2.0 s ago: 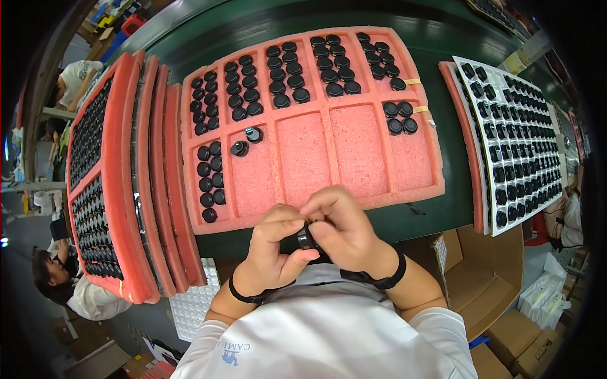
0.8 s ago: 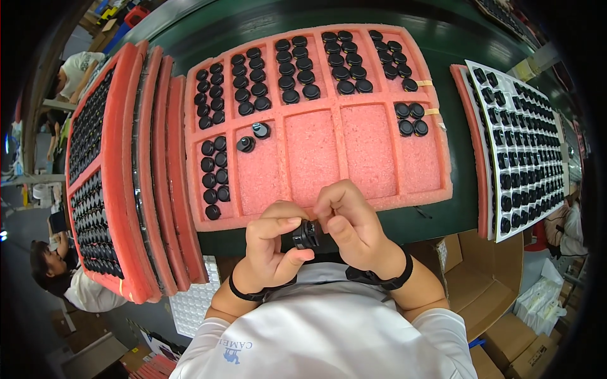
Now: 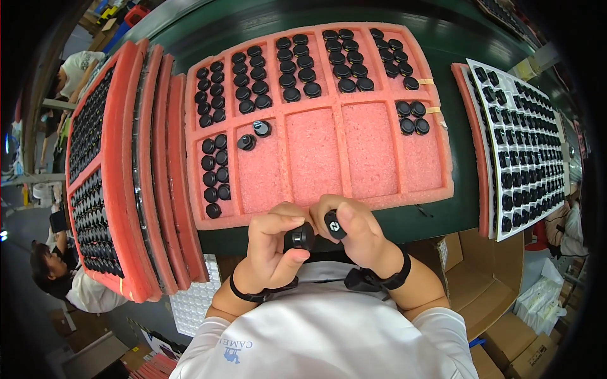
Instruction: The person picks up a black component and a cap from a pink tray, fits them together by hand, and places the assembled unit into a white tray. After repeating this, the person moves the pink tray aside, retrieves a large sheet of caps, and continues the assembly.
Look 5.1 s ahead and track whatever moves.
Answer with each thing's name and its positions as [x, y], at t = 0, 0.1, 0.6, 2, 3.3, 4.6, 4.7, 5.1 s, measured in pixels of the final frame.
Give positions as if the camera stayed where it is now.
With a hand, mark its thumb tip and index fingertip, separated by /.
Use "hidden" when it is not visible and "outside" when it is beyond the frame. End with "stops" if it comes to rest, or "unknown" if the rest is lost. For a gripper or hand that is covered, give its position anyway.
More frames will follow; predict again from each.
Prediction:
round black component: [300, 237] [306, 233] [305, 233] [482, 84] hidden hidden hidden hidden
round black component: [262, 128] [262, 128] [262, 128] [262, 128] [250, 132] [313, 227] [316, 231] [324, 243]
black oval cap with white logo: [334, 225] [319, 227] [315, 222] hidden hidden hidden hidden hidden
black oval cap with white logo: hidden hidden hidden hidden hidden [361, 215] [353, 227] [344, 229]
left hand: [316, 258]/[298, 220] [316, 258]/[298, 221] [314, 263]/[295, 219] [325, 191]/[330, 179] [272, 216]/[280, 210] [319, 248]/[312, 213] [325, 249]/[314, 216] [329, 257]/[321, 227]
right hand: [328, 222]/[326, 229] [328, 222]/[325, 232] [317, 221]/[323, 230] [488, 93]/[492, 90] [261, 136]/[258, 120] [373, 194]/[349, 203] [360, 212]/[346, 207] [348, 222]/[333, 212]

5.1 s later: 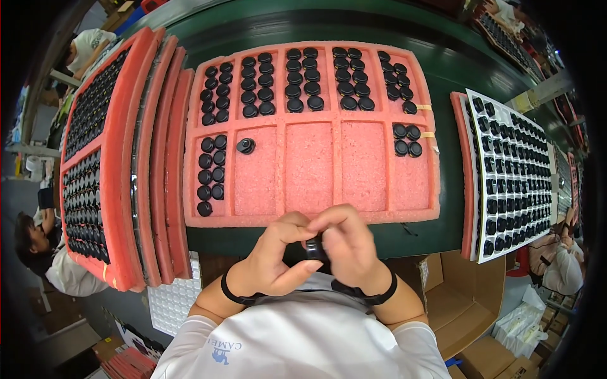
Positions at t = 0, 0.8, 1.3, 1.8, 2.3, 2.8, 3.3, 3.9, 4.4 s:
round black component: [313, 247] [307, 247] [297, 239] [361, 167] [502, 110] [498, 113] hidden hidden hidden
round black component: [246, 146] [246, 146] [246, 146] [246, 146] [246, 146] [246, 146] [246, 146] [233, 174] [291, 211]
black oval cap with white logo: [334, 236] [317, 238] [308, 236] hidden hidden hidden hidden hidden hidden
left hand: [316, 262]/[312, 231] [311, 263]/[308, 232] [301, 256]/[294, 221] [308, 223]/[305, 191] [286, 233]/[290, 215] [282, 231]/[285, 218] [278, 236]/[279, 222] [225, 215]/[224, 200] [291, 224]/[286, 196]
right hand: [339, 229]/[325, 218] [329, 233]/[315, 220] [308, 252]/[313, 226] [377, 179]/[381, 156] [501, 107]/[507, 113] [497, 112]/[504, 118] [376, 110]/[378, 96] [240, 178]/[235, 165] [306, 221]/[305, 200]

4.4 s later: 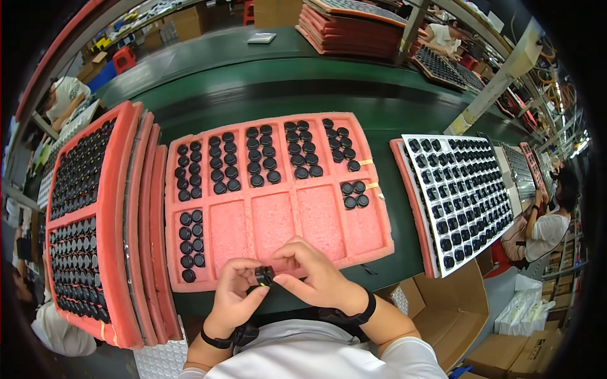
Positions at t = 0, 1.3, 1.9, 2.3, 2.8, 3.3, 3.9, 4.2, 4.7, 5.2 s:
round black component: [264, 276] [290, 280] [295, 292] [296, 300] [295, 322] [291, 337] [407, 195] [452, 148] [446, 146] hidden
black oval cap with white logo: hidden [322, 276] [304, 287] [305, 301] [303, 329] [300, 351] hidden hidden hidden hidden
left hand: [265, 286]/[257, 265] [288, 292]/[291, 269] [298, 309]/[290, 284] [299, 318]/[290, 293] [298, 344]/[285, 318] [293, 365]/[283, 338] [282, 276]/[282, 263] [272, 260]/[273, 254] [269, 261]/[270, 257] [268, 271]/[268, 263]
right hand: [277, 282]/[273, 266] [333, 260]/[314, 266] [315, 283]/[302, 277] [311, 294]/[299, 286] [318, 330]/[305, 311] [303, 361]/[301, 344] [415, 202]/[419, 194] [448, 149]/[455, 149] [444, 146]/[451, 146] [443, 149]/[447, 143]

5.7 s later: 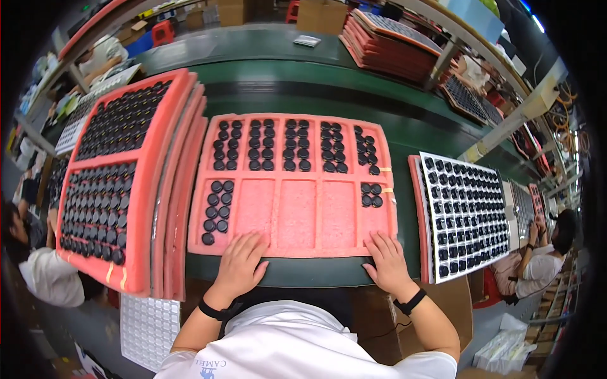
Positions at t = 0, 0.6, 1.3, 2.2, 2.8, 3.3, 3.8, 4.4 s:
pink foam compartment tray: [295, 183] [295, 183] [288, 188] [317, 194] [265, 164] [124, 188] [117, 184] [124, 168]
left hand: [262, 264]/[263, 245] [264, 266]/[265, 247] [248, 262]/[237, 232] [222, 230]/[224, 233] [129, 267]/[136, 257] [77, 330]/[80, 316] [87, 312]/[90, 308] [81, 306]/[86, 311]
right hand: [370, 263]/[370, 241] [373, 264]/[368, 248] [385, 247]/[390, 238] [439, 217]/[431, 202] [456, 175]/[444, 150] [233, 76]/[219, 69] [165, 66]/[155, 66] [183, 74]/[180, 63]

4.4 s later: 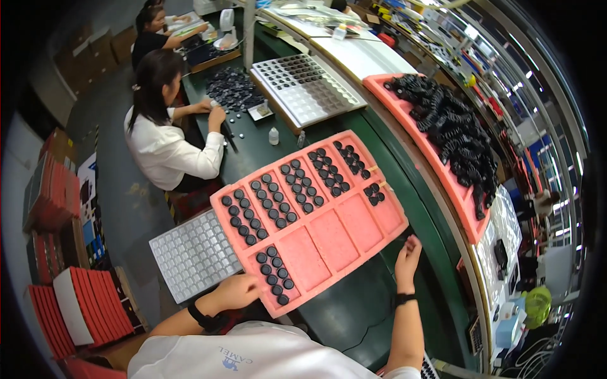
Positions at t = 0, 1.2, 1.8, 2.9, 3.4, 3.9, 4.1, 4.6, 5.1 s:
left hand: [264, 292]/[258, 291] outside outside outside outside outside outside outside outside
right hand: [405, 248]/[410, 239] outside outside outside outside outside unknown

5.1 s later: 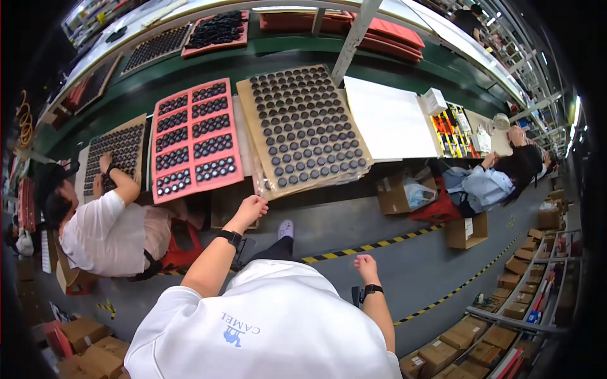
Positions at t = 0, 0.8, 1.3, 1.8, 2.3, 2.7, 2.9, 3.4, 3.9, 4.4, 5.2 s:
cardboard sheet of black caps: [303, 128] [308, 123] [312, 124] [302, 133] [301, 134] [301, 132] [295, 137] [289, 145] [292, 151] [297, 144] [329, 185]
left hand: [266, 201]/[267, 205] [281, 206]/[281, 208] [310, 196]/[312, 197] [311, 190]/[315, 186] [305, 186]/[302, 183] [288, 203]/[285, 200] [288, 212]/[286, 210] [292, 221]/[288, 219] [297, 220]/[290, 222] [299, 215]/[292, 218] [316, 271]/[307, 272]
right hand: [361, 258]/[358, 257] [356, 157]/[360, 157] [359, 157]/[356, 163] [347, 164]/[344, 168] [355, 151]/[354, 158] [333, 94]/[330, 91] [315, 89]/[313, 86] [296, 95]/[297, 95] [295, 98]/[296, 98] [321, 91]/[318, 91] [362, 127]/[357, 126]

